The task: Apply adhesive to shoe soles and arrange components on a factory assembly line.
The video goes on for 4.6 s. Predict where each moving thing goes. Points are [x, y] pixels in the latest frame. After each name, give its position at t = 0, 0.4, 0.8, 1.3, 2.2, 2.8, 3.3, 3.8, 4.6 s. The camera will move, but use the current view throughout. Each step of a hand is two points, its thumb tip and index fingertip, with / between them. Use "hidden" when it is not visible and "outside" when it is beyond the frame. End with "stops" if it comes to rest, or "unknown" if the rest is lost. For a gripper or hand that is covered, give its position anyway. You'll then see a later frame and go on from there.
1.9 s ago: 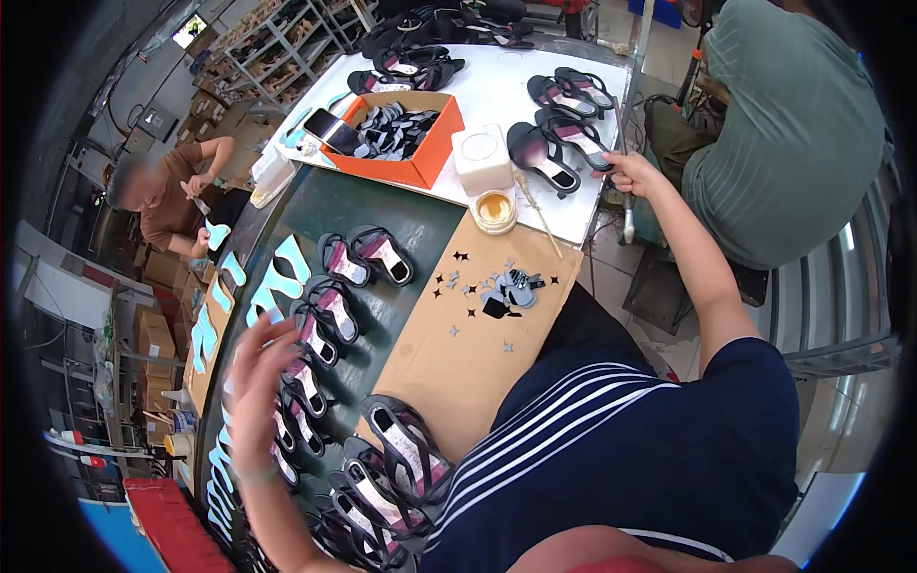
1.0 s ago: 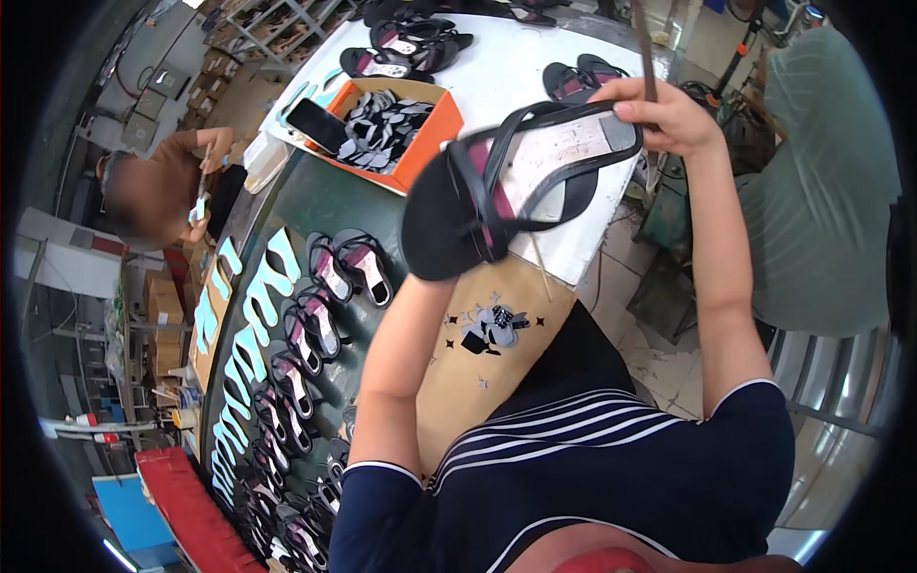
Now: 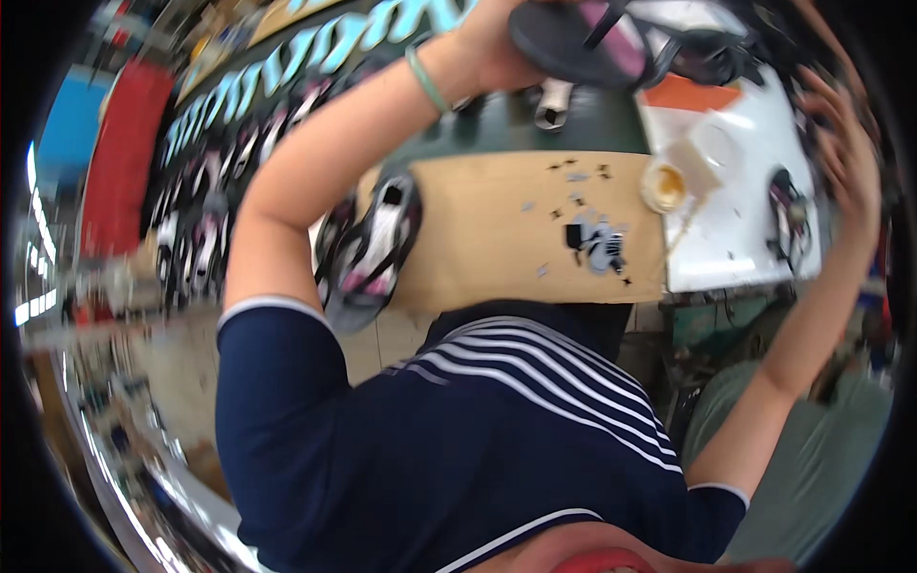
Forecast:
black strappy sandal: [630, 40] [167, 214] [134, 330] [131, 301] [198, 149] [399, 155] [661, 66] [736, 37] [725, 66]
black strappy sandal: [702, 60] [247, 204] [135, 310] [131, 289] [225, 148] [475, 144] [696, 92] [752, 56] [754, 81]
long thin metal tool: [845, 72] [774, 221] [758, 236] [732, 315] [730, 284] [706, 275] [726, 304] [744, 314] [805, 293]
left hand: outside/[605, 4] [131, 233]/[147, 190] [135, 355]/[136, 331] [133, 323]/[135, 300] [176, 161]/[201, 154] [331, 148]/[359, 162] [625, 14]/[653, 55] [714, 17]/[723, 32] [706, 52]/[707, 49]
right hand: [843, 102]/[815, 83] [799, 156]/[771, 148] [751, 210]/[730, 209] [723, 296]/[713, 310] [712, 289]/[704, 291] [685, 277]/[677, 278] [707, 303]/[695, 300] [727, 306]/[714, 299] [801, 275]/[792, 270]

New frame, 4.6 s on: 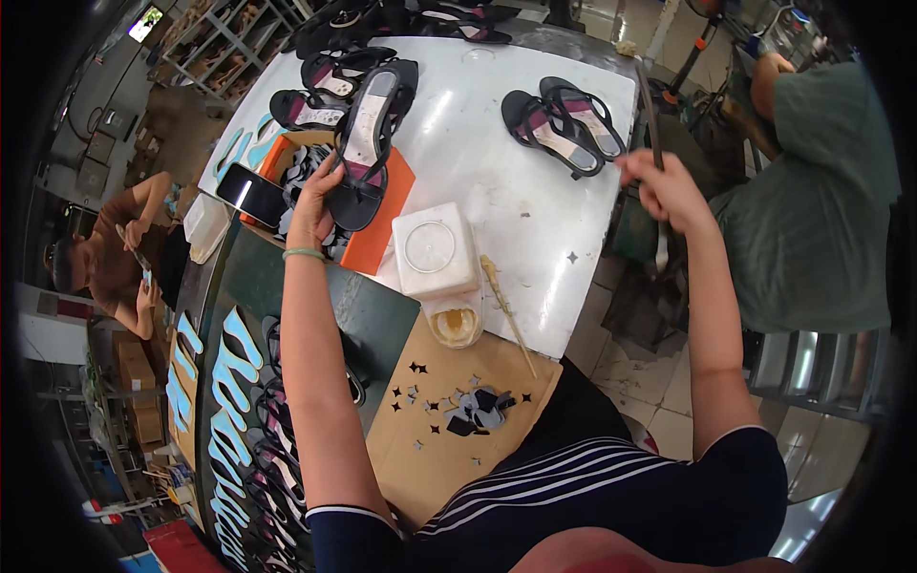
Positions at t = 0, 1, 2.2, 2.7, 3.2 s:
black strappy sandal: [367, 140] [382, 138] [173, 329] outside outside
black strappy sandal: [397, 100] [365, 115] [209, 303] [256, 540] outside
black strappy sandal: [585, 115] [590, 85] [551, 142] stops
long thin metal tool: [656, 165] [655, 125] [528, 39] hidden hidden
left hand: [340, 167]/[345, 151] [340, 155]/[335, 139] [152, 403]/[154, 382] outside/[200, 560] outside
right hand: [633, 163]/[622, 169] [635, 107]/[618, 98] [527, 74]/[538, 71] [615, 108]/[607, 116] [559, 124]/[543, 120]

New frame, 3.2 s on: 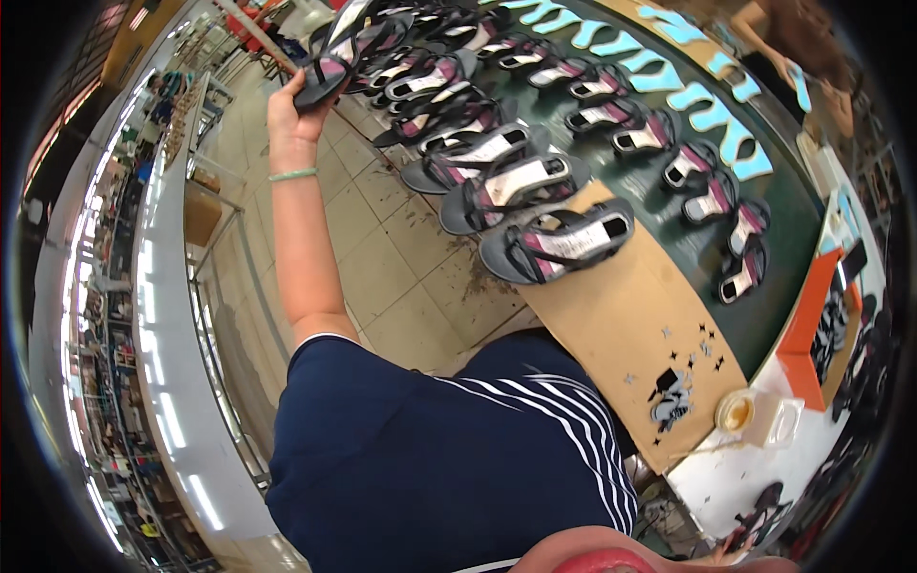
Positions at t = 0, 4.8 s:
black strappy sandal: [337, 54] [382, 49]
left hand: [302, 71]/[319, 61] [412, 62]/[422, 33]

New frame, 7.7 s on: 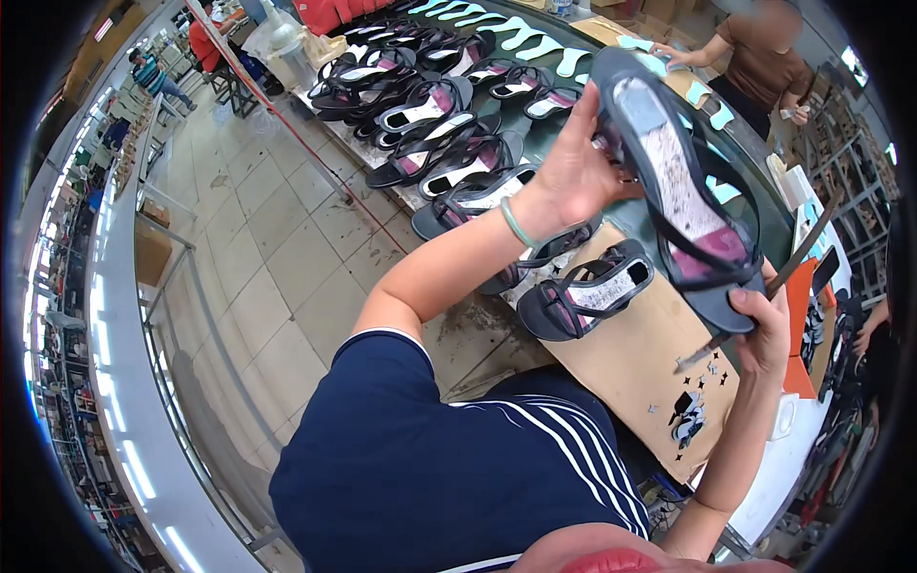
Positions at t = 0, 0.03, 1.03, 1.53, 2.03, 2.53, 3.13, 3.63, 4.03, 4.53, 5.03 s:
black strappy sandal: [676, 193] [673, 205] [406, 50] [641, 168] [770, 293] [783, 336] [799, 363] [780, 387] [772, 352] [760, 374] [753, 376]
black strappy sandal: hidden hidden [351, 98] [563, 138] [705, 248] [739, 287] [764, 307] [754, 335] [736, 306] [730, 323] [718, 320]
black strappy sandal: [427, 107] [427, 107] [427, 107] [427, 107] [427, 107] [424, 102] [390, 41] [470, 76] [396, 94] [353, 86] [361, 85]
long thin metal tool: [767, 294] [765, 294] [782, 351] [732, 274] [780, 359] [779, 414] [777, 449] [761, 463] [761, 430] [757, 450] [753, 450]
left hand: [589, 86]/[641, 108] [590, 95]/[632, 113] [337, 82]/[345, 81] [570, 125]/[575, 126] [510, 95]/[495, 77] [382, 115]/[384, 112] [354, 19]/[362, 9] [353, 65]/[363, 59] [347, 158]/[346, 147] [312, 156]/[307, 146] [302, 147]/[312, 132]
right hand: [739, 297]/[732, 245] [740, 302]/[731, 249] [794, 304]/[774, 289] [766, 208]/[731, 195] [808, 315]/[799, 302] [813, 378]/[815, 363] [810, 427]/[824, 405] [793, 441]/[811, 422] [809, 397]/[803, 384] [799, 415]/[795, 405] [798, 411]/[799, 399]

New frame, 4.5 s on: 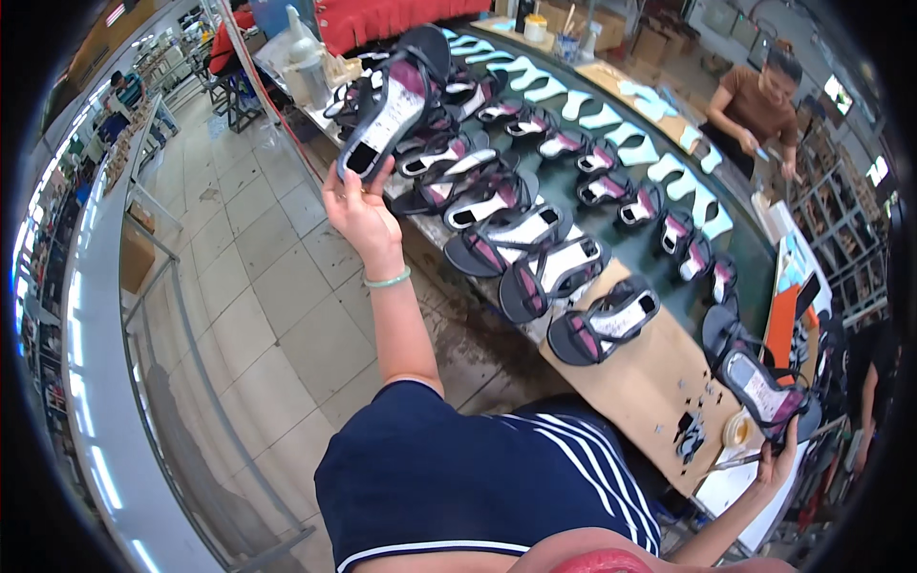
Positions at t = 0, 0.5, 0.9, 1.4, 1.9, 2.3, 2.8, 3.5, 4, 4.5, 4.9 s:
black strappy sandal: [757, 387] [751, 389] [740, 375] [667, 370] [663, 358] stops
black strappy sandal: [729, 344] [718, 343] [695, 342] [614, 382] [606, 380] stops
black strappy sandal: [394, 107] [403, 108] [432, 129] [510, 138] [603, 186] [650, 216] [804, 356] [770, 401] [718, 431] [661, 404] [672, 402]
black strappy sandal: [437, 155] [437, 155] [437, 155] [437, 155] [437, 155] [437, 155] [437, 155] [440, 147] [510, 97] [694, 285] [670, 225]
long thin metal tool: [757, 457] [753, 457] [740, 437] [711, 350] [711, 351] [731, 356] [775, 433] [768, 459] [759, 438] [721, 382] [751, 265]
left hand: [350, 171]/[344, 161] [344, 160]/[354, 147] [360, 154]/[378, 152] [430, 136]/[447, 136] [538, 154]/[551, 151] [609, 187]/[613, 170] [528, 160]/[526, 151] [404, 149]/[407, 145] [484, 118]/[487, 108] [661, 291]/[670, 262] [650, 293]/[648, 237]
right hand: [793, 421]/[788, 413] [792, 417]/[792, 407] [787, 387]/[781, 378] [698, 329]/[694, 337] [696, 335]/[694, 346] [749, 295]/[725, 292] [815, 396]/[813, 382] [805, 422]/[800, 414] [770, 407]/[764, 401] [713, 378]/[709, 378] [734, 270]/[717, 264]

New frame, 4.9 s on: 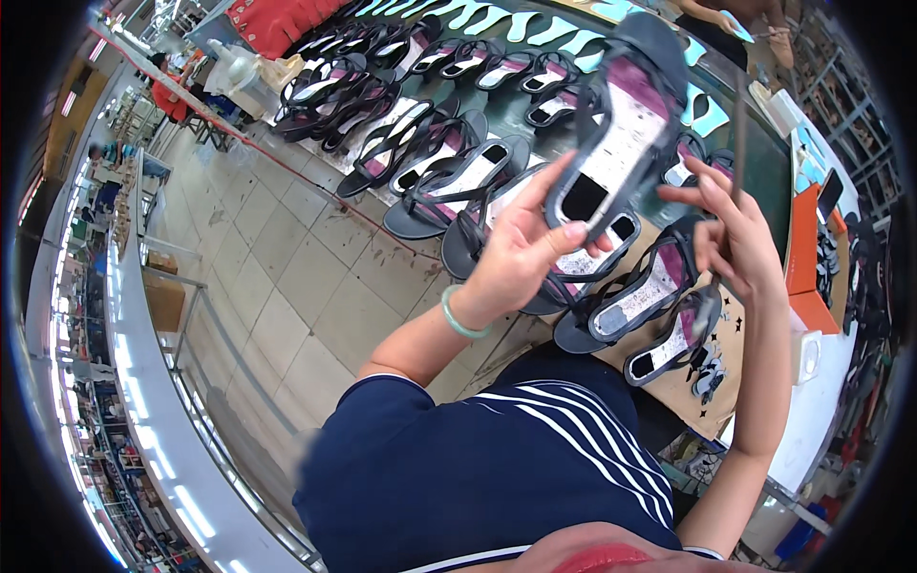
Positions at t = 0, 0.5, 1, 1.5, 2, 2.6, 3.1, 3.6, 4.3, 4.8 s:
black strappy sandal: [619, 136] [697, 178] [776, 287] [779, 292] [789, 306] [790, 320] [748, 293] [782, 351] [787, 376] [793, 378]
black strappy sandal: [390, 143] [390, 143] [381, 133] [376, 128] stops
black strappy sandal: [437, 155] [437, 155] [437, 155] [437, 155] [439, 152] [478, 67] [734, 245] [776, 295] [794, 320] [804, 326]
black strappy sandal: [456, 189] [456, 189] [456, 189] [456, 189] [456, 189] [456, 189] [456, 189] [455, 184] [411, 148] [417, 134]
long thin metal tool: [738, 172] [780, 176] hidden hidden hidden [846, 302] hidden hidden hidden hidden
left hand: [583, 229]/[578, 158] [377, 115]/[365, 112] [377, 141]/[379, 139] [370, 132]/[354, 136] [424, 140]/[416, 132] [450, 69]/[460, 54] [726, 252]/[734, 231] [473, 155]/[465, 159] [415, 131]/[408, 127] [508, 164]/[503, 144]
right hand: [713, 181]/[696, 174] [751, 189]/[741, 188] [803, 305]/[801, 286] [809, 311]/[804, 291] [813, 329]/[813, 305] [810, 334]/[803, 318] [758, 312]/[755, 288] [784, 364]/[788, 344] [795, 389]/[799, 372] [801, 396]/[800, 381]

